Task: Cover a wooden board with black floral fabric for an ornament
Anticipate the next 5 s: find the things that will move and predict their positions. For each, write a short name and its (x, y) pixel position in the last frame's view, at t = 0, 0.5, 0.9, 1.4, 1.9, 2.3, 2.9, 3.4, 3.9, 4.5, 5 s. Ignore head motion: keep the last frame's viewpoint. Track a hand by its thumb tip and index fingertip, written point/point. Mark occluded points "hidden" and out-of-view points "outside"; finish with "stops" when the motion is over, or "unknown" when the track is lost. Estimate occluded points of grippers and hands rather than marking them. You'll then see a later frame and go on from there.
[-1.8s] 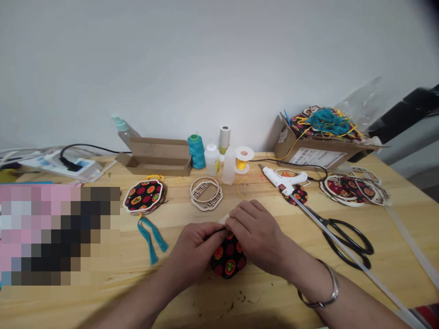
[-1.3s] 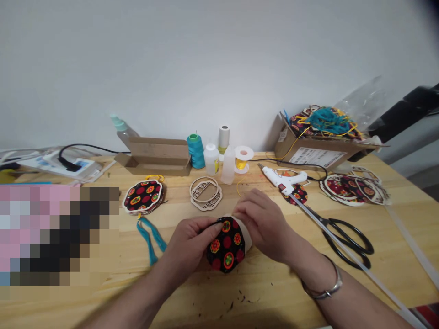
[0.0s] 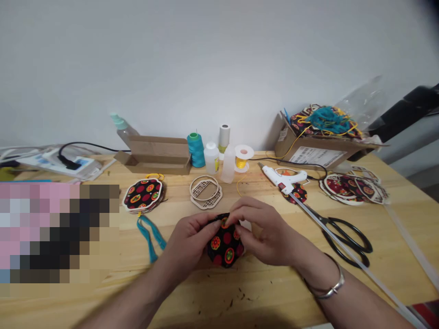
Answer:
black floral fabric piece: (226, 242) (227, 250) (219, 223) (225, 242) (222, 232) (224, 229) (220, 231) (225, 228) (222, 224) (223, 222) (210, 212)
left hand: (225, 222)/(231, 212) (231, 230)/(239, 225) (215, 210)/(216, 203) (231, 228)/(233, 224) (224, 220)/(235, 220) (223, 219)/(234, 215) (219, 216)/(230, 219) (215, 214)/(238, 211) (219, 220)/(229, 211) (220, 217)/(233, 210) (200, 201)/(211, 191)
right hand: (236, 234)/(229, 233) (234, 216)/(232, 221) (257, 190)/(255, 192) (234, 219)/(230, 221) (228, 223)/(225, 219) (252, 201)/(254, 211) (221, 238)/(217, 226) (256, 192)/(259, 210) (237, 212)/(236, 211) (251, 201)/(252, 211) (246, 274)/(251, 285)

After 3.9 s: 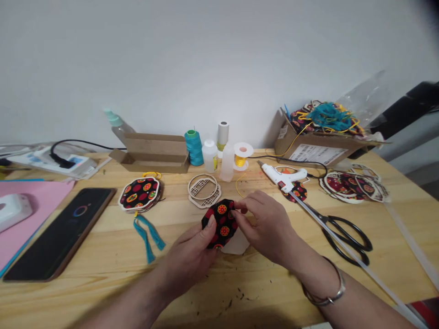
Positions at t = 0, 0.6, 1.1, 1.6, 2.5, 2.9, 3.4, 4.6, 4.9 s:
black floral fabric piece: (220, 224) (221, 222) (208, 211) (220, 221) (219, 246) (221, 248) (218, 241) (215, 236) (216, 236)
left hand: (217, 219)/(228, 210) (218, 216)/(231, 210) (198, 201)/(210, 189) (217, 218)/(227, 204) (231, 230)/(232, 235) (233, 230)/(233, 241) (226, 224)/(231, 224) (224, 219)/(226, 218) (224, 220)/(226, 217)
right hand: (236, 211)/(235, 210) (251, 200)/(251, 210) (245, 275)/(250, 286) (229, 225)/(237, 235) (236, 229)/(236, 233) (235, 231)/(236, 232) (230, 221)/(230, 222) (227, 224)/(234, 235) (231, 211)/(229, 218)

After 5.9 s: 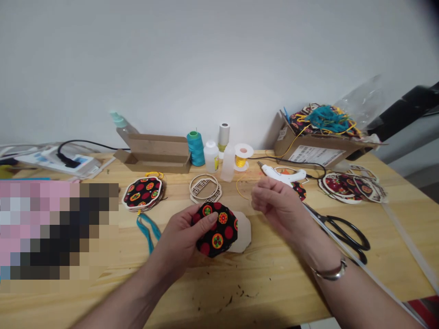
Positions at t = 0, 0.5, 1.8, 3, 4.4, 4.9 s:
black floral fabric piece: (216, 229) (220, 239) (223, 225) hidden (189, 218) (189, 218)
plain scalloped wooden board: (239, 234) (239, 234) (239, 234) (230, 228) stops
left hand: (220, 216)/(222, 211) (225, 220)/(227, 221) (210, 230)/(226, 229) (215, 228)/(215, 195) (221, 239)/(220, 201) (224, 240)/(218, 200)
right hand: (253, 193)/(260, 197) (228, 225)/(233, 224) (234, 208)/(238, 216) (239, 250)/(222, 214) (220, 172)/(224, 163) (224, 174)/(228, 173)

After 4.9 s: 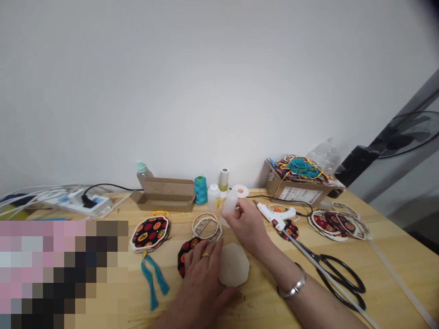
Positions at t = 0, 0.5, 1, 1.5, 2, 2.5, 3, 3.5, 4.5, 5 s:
translucent glue squeeze bottle: (230, 204) (225, 250) (235, 242) (266, 241) (256, 236) (251, 236) (250, 238) stops
left hand: (227, 284)/(222, 239) (229, 264)/(229, 246) (231, 274)/(232, 273) (228, 283)/(220, 238) (212, 264)/(214, 238) (225, 283)/(220, 233) (227, 284)/(218, 228) stops
right hand: (227, 214)/(231, 212) (232, 259)/(230, 239) (234, 274)/(221, 265) (252, 244)/(255, 227) (246, 244)/(249, 236) (241, 244)/(246, 237) stops

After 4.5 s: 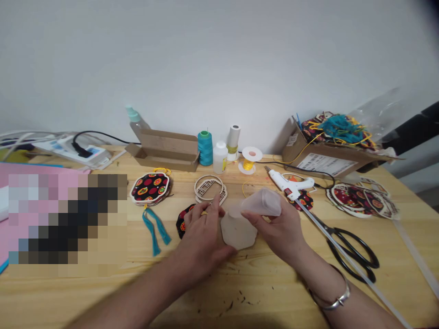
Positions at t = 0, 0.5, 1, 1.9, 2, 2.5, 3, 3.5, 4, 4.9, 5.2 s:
translucent glue squeeze bottle: (258, 205) (257, 205) (260, 203) (264, 201) (264, 200) (261, 203) (258, 205) (266, 198) (270, 197) (276, 195) (275, 196)
left hand: (229, 244)/(222, 191) (229, 243)/(223, 192) (229, 242)/(223, 192) (238, 249)/(239, 245) (236, 247)/(239, 247) (231, 247)/(237, 242) (231, 246)/(235, 243) (231, 247)/(236, 242) (232, 247)/(236, 240) (233, 241)/(235, 235) (233, 238)/(234, 230)
right hand: (245, 210)/(254, 204) (244, 210)/(253, 204) (247, 209)/(255, 201) (249, 207)/(259, 201) (250, 206)/(259, 200) (246, 209)/(255, 201) (244, 210)/(254, 203) (252, 204)/(261, 199) (256, 201)/(264, 191) (262, 200)/(268, 191) (262, 201)/(267, 195)

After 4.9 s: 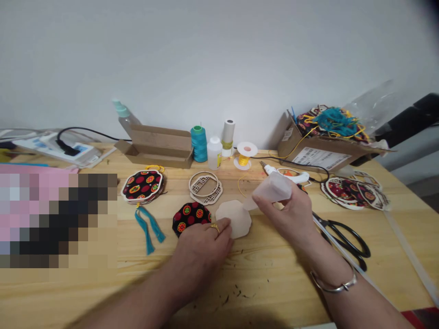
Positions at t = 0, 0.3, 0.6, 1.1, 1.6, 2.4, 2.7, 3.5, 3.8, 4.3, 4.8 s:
translucent glue squeeze bottle: (271, 190) (269, 191) (268, 191) (269, 193) (270, 190) (272, 193) (279, 187) (268, 194) (268, 194) (248, 206) (245, 206)
left hand: (228, 237)/(230, 231) (228, 233)/(229, 226) (227, 234)/(229, 226) (228, 233)/(229, 226) (228, 234)/(229, 226) (227, 234)/(229, 227) (228, 239)/(230, 241) (216, 241)/(226, 245) (218, 242)/(227, 244) (221, 244)/(228, 247) (221, 244)/(226, 249)
right hand: (257, 196)/(262, 186) (256, 196)/(261, 190) (256, 196)/(262, 193) (257, 198)/(264, 199) (256, 196)/(262, 187) (260, 194)/(268, 191) (268, 185)/(274, 186) (254, 200)/(260, 196) (254, 197)/(261, 194) (233, 214)/(243, 204) (231, 212)/(242, 205)

